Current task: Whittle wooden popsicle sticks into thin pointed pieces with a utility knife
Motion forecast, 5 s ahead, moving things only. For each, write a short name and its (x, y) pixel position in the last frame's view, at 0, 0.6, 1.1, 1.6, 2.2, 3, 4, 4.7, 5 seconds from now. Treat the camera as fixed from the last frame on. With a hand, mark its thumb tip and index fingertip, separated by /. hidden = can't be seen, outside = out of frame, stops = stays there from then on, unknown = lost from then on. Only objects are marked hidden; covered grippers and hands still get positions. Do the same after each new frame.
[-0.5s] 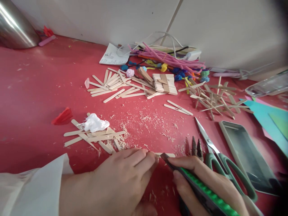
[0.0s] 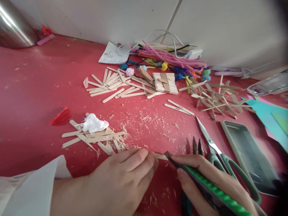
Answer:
green and black utility knife: (212, 191) (216, 193) (217, 194) (218, 195) (214, 197) (210, 202) (221, 201) (212, 204) (211, 204)
left hand: (160, 215)/(155, 164) outside/(159, 175) outside/(158, 172) outside/(156, 168) outside/(155, 169) (160, 209)/(150, 172) (156, 212)/(155, 164) outside/(162, 173) outside/(163, 173)
right hand: (181, 168)/(173, 162) (183, 173)/(176, 168) (180, 170)/(175, 165) (179, 171)/(173, 166) (177, 174)/(170, 168) (179, 177)/(172, 173) (183, 174)/(174, 172) (176, 178)/(167, 173) (177, 179)/(167, 174)

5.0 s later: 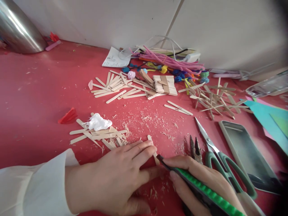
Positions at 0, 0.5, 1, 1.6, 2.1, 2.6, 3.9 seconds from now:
green and black utility knife: (204, 192) (204, 194) (197, 196) (236, 190) (280, 197) (244, 195) (230, 198)
wooden popsicle stick: (155, 157) (155, 156) (155, 155) (157, 164) (164, 143) (155, 149) (158, 157)
left hand: (156, 214)/(162, 168) (157, 214)/(166, 170) (155, 210)/(159, 169) (150, 160)/(155, 148) (160, 149)/(155, 151) (162, 159)/(154, 121) outside/(164, 170)
right hand: (175, 172)/(166, 167) (173, 171)/(165, 168) (176, 175)/(165, 171) (181, 153)/(176, 146) (204, 153)/(194, 142) (181, 158)/(173, 145) (177, 165)/(169, 165)

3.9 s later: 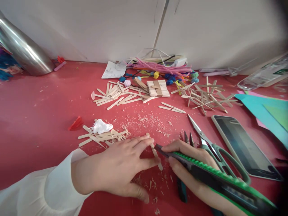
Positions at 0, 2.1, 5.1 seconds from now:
wooden popsicle stick: (154, 152) (155, 158) (155, 157)
left hand: (154, 203)/(161, 163) outside/(161, 168) outside/(161, 166)

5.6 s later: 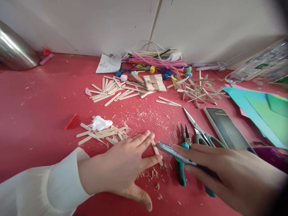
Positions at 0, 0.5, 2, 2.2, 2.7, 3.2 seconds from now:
left hand: (156, 215)/(161, 156) (154, 211)/(162, 157) (157, 215)/(161, 156) (156, 213)/(162, 156) outside/(161, 155) (157, 215)/(160, 157)
right hand: (192, 162)/(171, 155) (186, 163)/(173, 148) (185, 162)/(174, 149) (197, 165)/(173, 150) (188, 163)/(174, 163) (185, 163)/(173, 150)

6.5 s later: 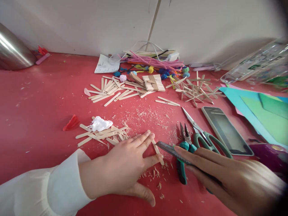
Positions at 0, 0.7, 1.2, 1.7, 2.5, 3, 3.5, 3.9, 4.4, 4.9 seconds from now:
green and black utility knife: (197, 167) (199, 165) (195, 171) (197, 166) (204, 164) (200, 160) (203, 170) (202, 172) stops
wooden popsicle stick: (157, 149) (157, 149) (156, 149) (156, 149) (154, 149) (149, 145) (154, 151) (157, 150) stops
right hand: (198, 166)/(173, 150) (186, 161)/(171, 150) (202, 165)/(172, 148) (186, 166)/(170, 150) (202, 159)/(179, 142) (202, 156)/(172, 142) (205, 171)/(181, 151) (206, 173)/(178, 155) (206, 175)/(175, 159) (208, 176)/(175, 160)

